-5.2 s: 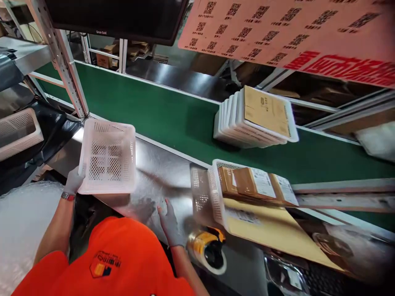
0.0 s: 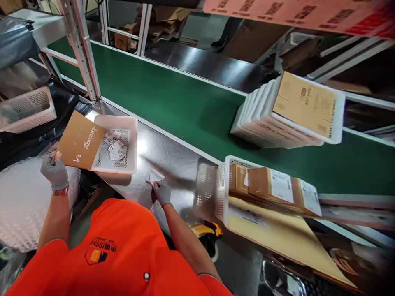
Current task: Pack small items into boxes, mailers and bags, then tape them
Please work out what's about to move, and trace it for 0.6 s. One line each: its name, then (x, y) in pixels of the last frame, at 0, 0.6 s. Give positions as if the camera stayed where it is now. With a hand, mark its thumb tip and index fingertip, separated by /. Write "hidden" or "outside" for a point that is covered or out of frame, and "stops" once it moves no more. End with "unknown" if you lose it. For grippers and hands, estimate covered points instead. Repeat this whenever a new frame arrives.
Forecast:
small clear item bag with white label: (155, 178) (116, 156)
right hand: (154, 182)/(152, 185) (123, 165)/(120, 162)

